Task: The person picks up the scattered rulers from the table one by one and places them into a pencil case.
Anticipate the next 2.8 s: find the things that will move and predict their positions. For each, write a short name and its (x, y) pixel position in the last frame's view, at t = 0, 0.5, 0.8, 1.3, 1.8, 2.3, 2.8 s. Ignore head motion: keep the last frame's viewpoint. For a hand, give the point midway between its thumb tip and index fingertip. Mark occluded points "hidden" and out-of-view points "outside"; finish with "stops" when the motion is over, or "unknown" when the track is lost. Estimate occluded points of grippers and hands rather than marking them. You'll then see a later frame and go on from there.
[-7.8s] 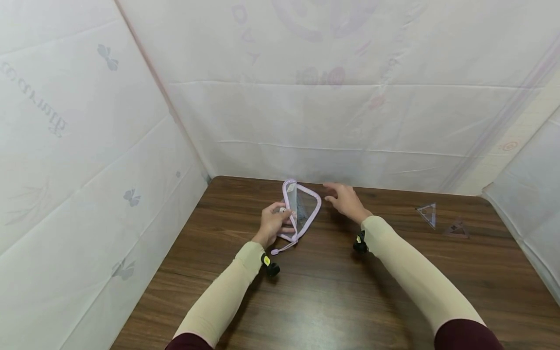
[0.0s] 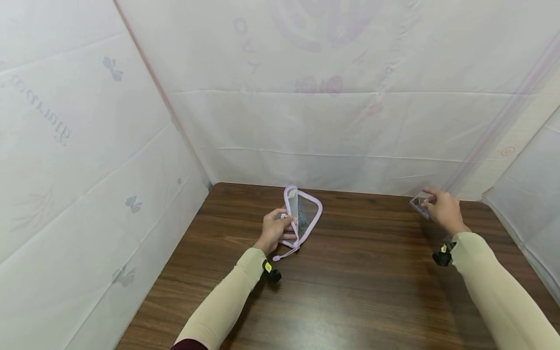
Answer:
clear bluish triangle ruler: (421, 204) (418, 204) (414, 203) (406, 202) (399, 203) (390, 202) (383, 201)
right hand: (418, 197) (414, 197) (411, 197) (404, 196) (397, 197) (388, 197) (381, 195)

